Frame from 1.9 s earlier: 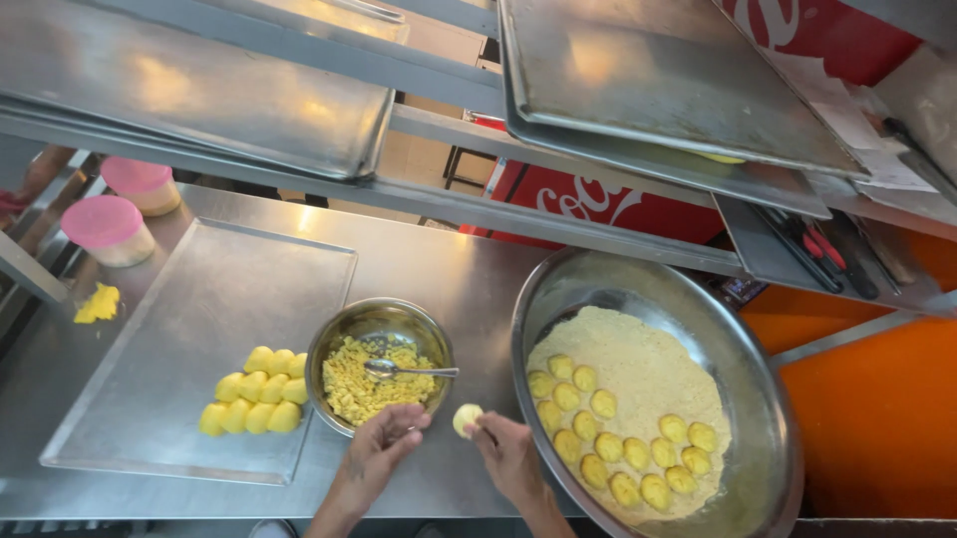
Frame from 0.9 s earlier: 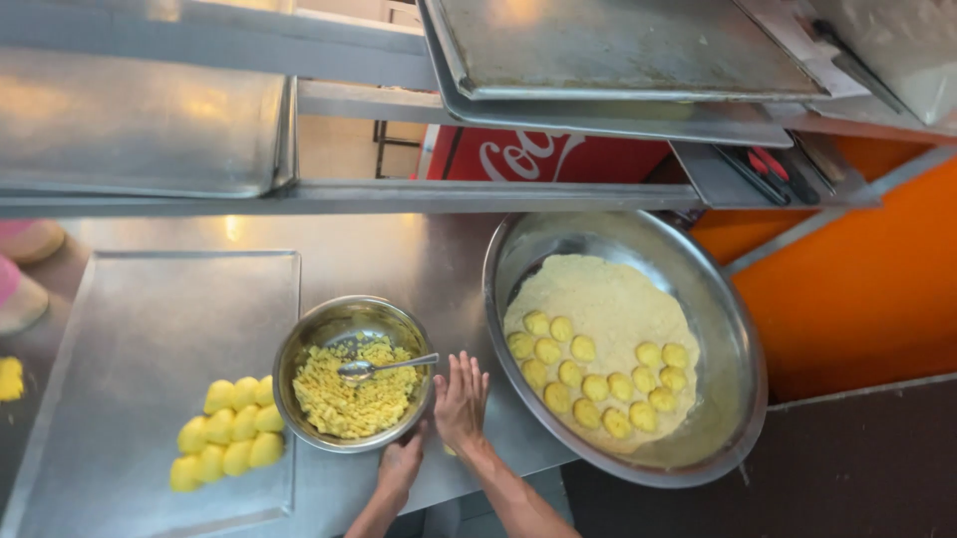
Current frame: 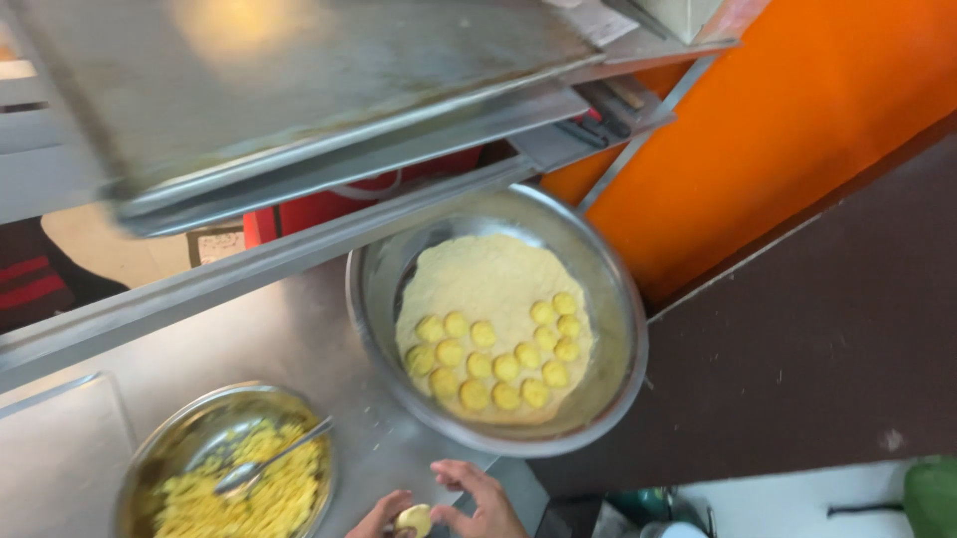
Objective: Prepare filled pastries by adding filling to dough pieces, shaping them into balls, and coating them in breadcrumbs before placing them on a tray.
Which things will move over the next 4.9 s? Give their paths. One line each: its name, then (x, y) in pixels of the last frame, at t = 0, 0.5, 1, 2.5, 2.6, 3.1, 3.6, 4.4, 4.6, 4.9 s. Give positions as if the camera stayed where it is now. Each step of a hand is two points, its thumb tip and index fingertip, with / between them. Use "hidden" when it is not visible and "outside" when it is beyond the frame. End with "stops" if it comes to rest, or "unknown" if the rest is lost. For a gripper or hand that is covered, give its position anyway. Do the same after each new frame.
yellow dough ball: (414, 520) (532, 315) (510, 328) (503, 341) stops
metal spoon: (271, 459) (271, 459) (271, 459) (271, 459) (271, 459) (257, 471) (278, 415) (273, 479) (272, 495) (254, 517)
left hand: (409, 523)/(411, 494) (477, 389)/(458, 365) unknown
right hand: (432, 506)/(434, 468) (527, 319)/(522, 304) (514, 323)/(510, 322) outside outside (259, 511)/(268, 470) (293, 417)/(290, 425) (299, 462)/(299, 474) (297, 469)/(296, 483) (289, 485)/(287, 502)

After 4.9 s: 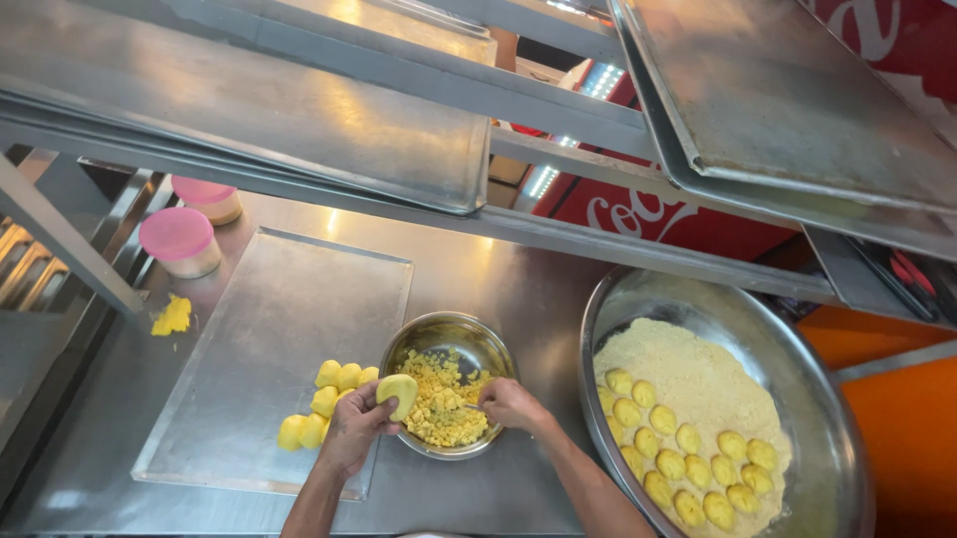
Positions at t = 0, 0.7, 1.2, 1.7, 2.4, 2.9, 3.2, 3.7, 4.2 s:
yellow dough piece: (396, 395) (456, 379) (433, 361) (445, 372) (452, 388) (446, 377) (446, 377) (424, 356) (397, 363)
metal spoon: (470, 407) (470, 404) (466, 365) (467, 359) (472, 347) (472, 347) (472, 347) (472, 347) hidden
left hand: (396, 400)/(400, 383) (457, 386)/(455, 377) (433, 368)/(437, 349) (440, 378)/(451, 357) (445, 394)/(456, 372) (435, 383)/(451, 357) (440, 381)/(448, 355) (417, 353)/(430, 323) (388, 361)/(395, 337)
right hand: (492, 406)/(483, 417) (480, 431)/(478, 417) (488, 406)/(483, 386) (465, 372)/(449, 369) (457, 392)/(457, 399) (453, 386)/(456, 389) (443, 368)/(454, 379) (431, 364)/(439, 350) (426, 384)/(417, 368)

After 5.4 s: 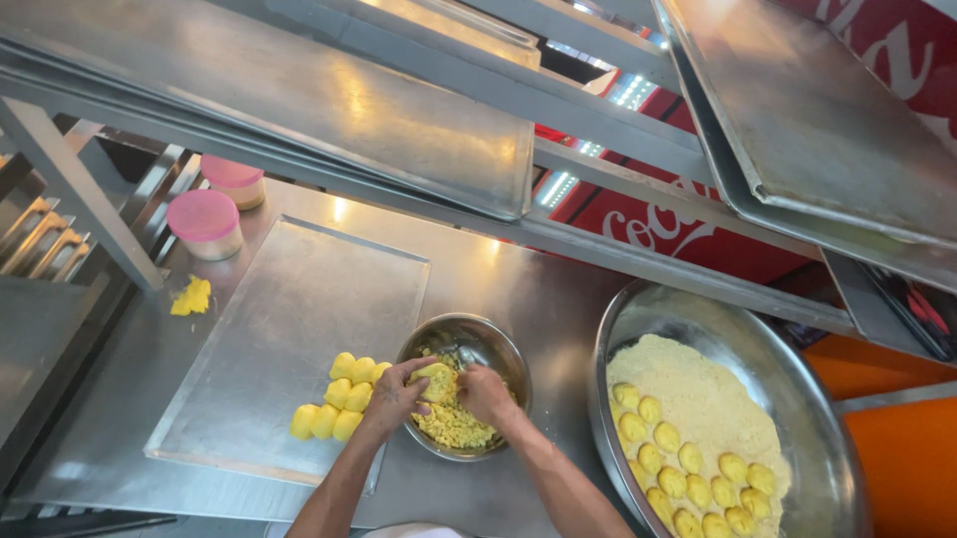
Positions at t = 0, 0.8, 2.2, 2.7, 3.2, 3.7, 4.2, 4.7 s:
yellow dough piece: (434, 383) (447, 381) (452, 401) (480, 414) (486, 405) (561, 481) (558, 495) (565, 506)
left hand: (425, 382)/(435, 359) (442, 380)/(453, 361) (443, 396)/(458, 378) (469, 424)/(477, 396) (485, 404)/(494, 389) (563, 469)/(557, 465) (551, 499)/(550, 469) (521, 520)/(526, 498)
right hand: (460, 394)/(461, 389) (481, 398)/(475, 384) (465, 395)/(459, 399) (474, 418)/(480, 413) (494, 408)/(494, 391) (558, 493)/(563, 459) (563, 517)/(558, 494) (568, 506)/(581, 521)

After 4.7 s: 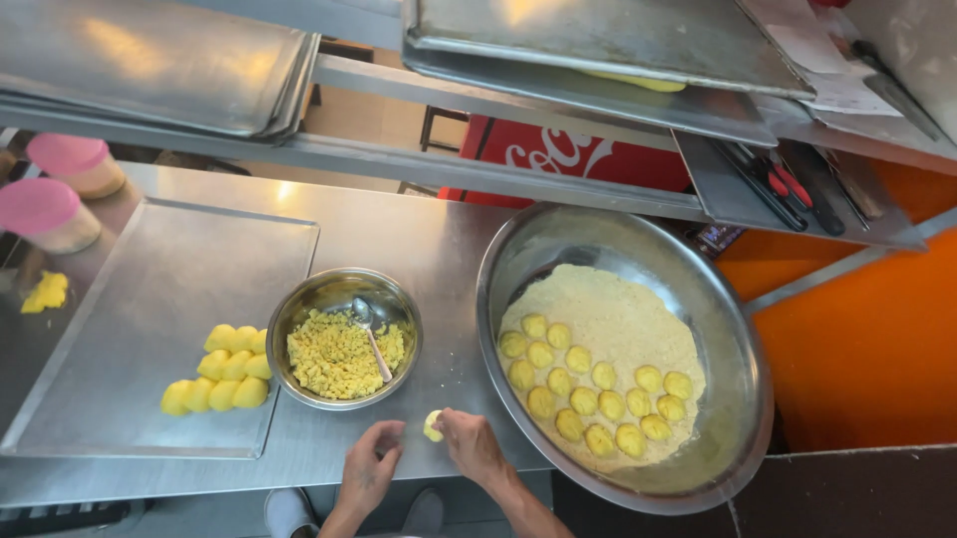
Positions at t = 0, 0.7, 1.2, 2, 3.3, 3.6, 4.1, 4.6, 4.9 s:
yellow dough piece: (434, 426) (434, 425) (418, 416) (409, 422) (630, 346) (620, 352) (609, 351) (595, 348) (595, 348)
yellow dough piece: (176, 398) (176, 398) (176, 398) (176, 398) hidden hidden (189, 403) (143, 358) (270, 337)
metal spoon: (372, 338) (372, 338) (372, 338) (372, 338) (372, 338) (372, 338) (372, 338) (357, 317) (265, 284)
left hand: (399, 448)/(404, 427) (432, 421)/(434, 421) (392, 448)/(413, 428) (346, 457)/(367, 452) (439, 373)/(437, 349) (378, 379)/(360, 352) (181, 386)/(179, 370) (132, 378)/(127, 356) (259, 337)/(269, 318)
right hand: (438, 425)/(450, 437) (441, 424)/(440, 421) (431, 443)/(422, 425) (408, 426)/(413, 418) (629, 346)/(633, 336) (622, 348)/(624, 343) (520, 334)/(536, 321) (356, 344)/(363, 339) (241, 350)/(246, 319)

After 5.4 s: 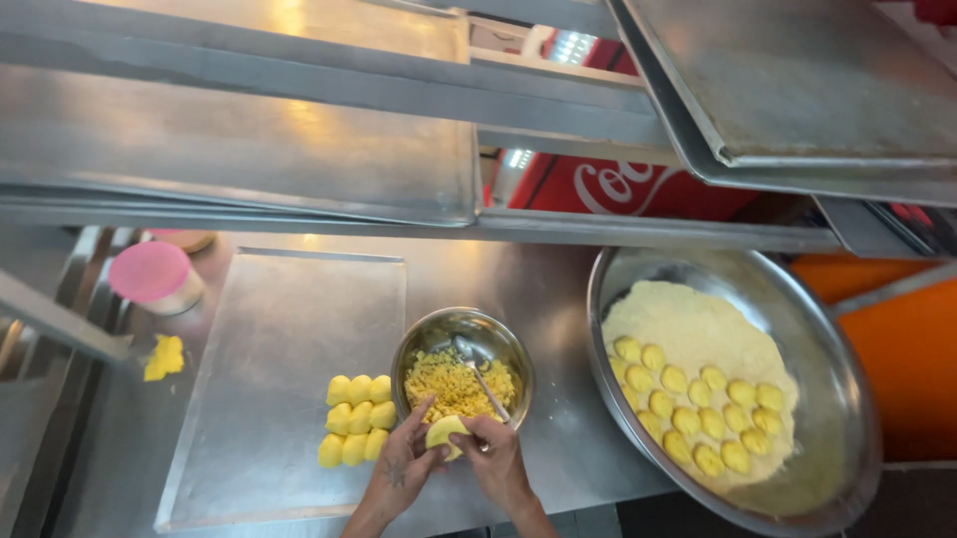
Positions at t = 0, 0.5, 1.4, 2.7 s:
yellow dough piece: (446, 435) (440, 433) (380, 456) (452, 369)
metal spoon: (480, 378) (480, 378) (459, 352) (476, 375)
left hand: (450, 448)/(431, 395) (443, 446)/(445, 424) (379, 461)/(384, 439) (452, 372)/(457, 377)
right hand: (451, 436)/(455, 437) (434, 459)/(438, 425) (481, 342)/(468, 347) (508, 400)/(501, 393)

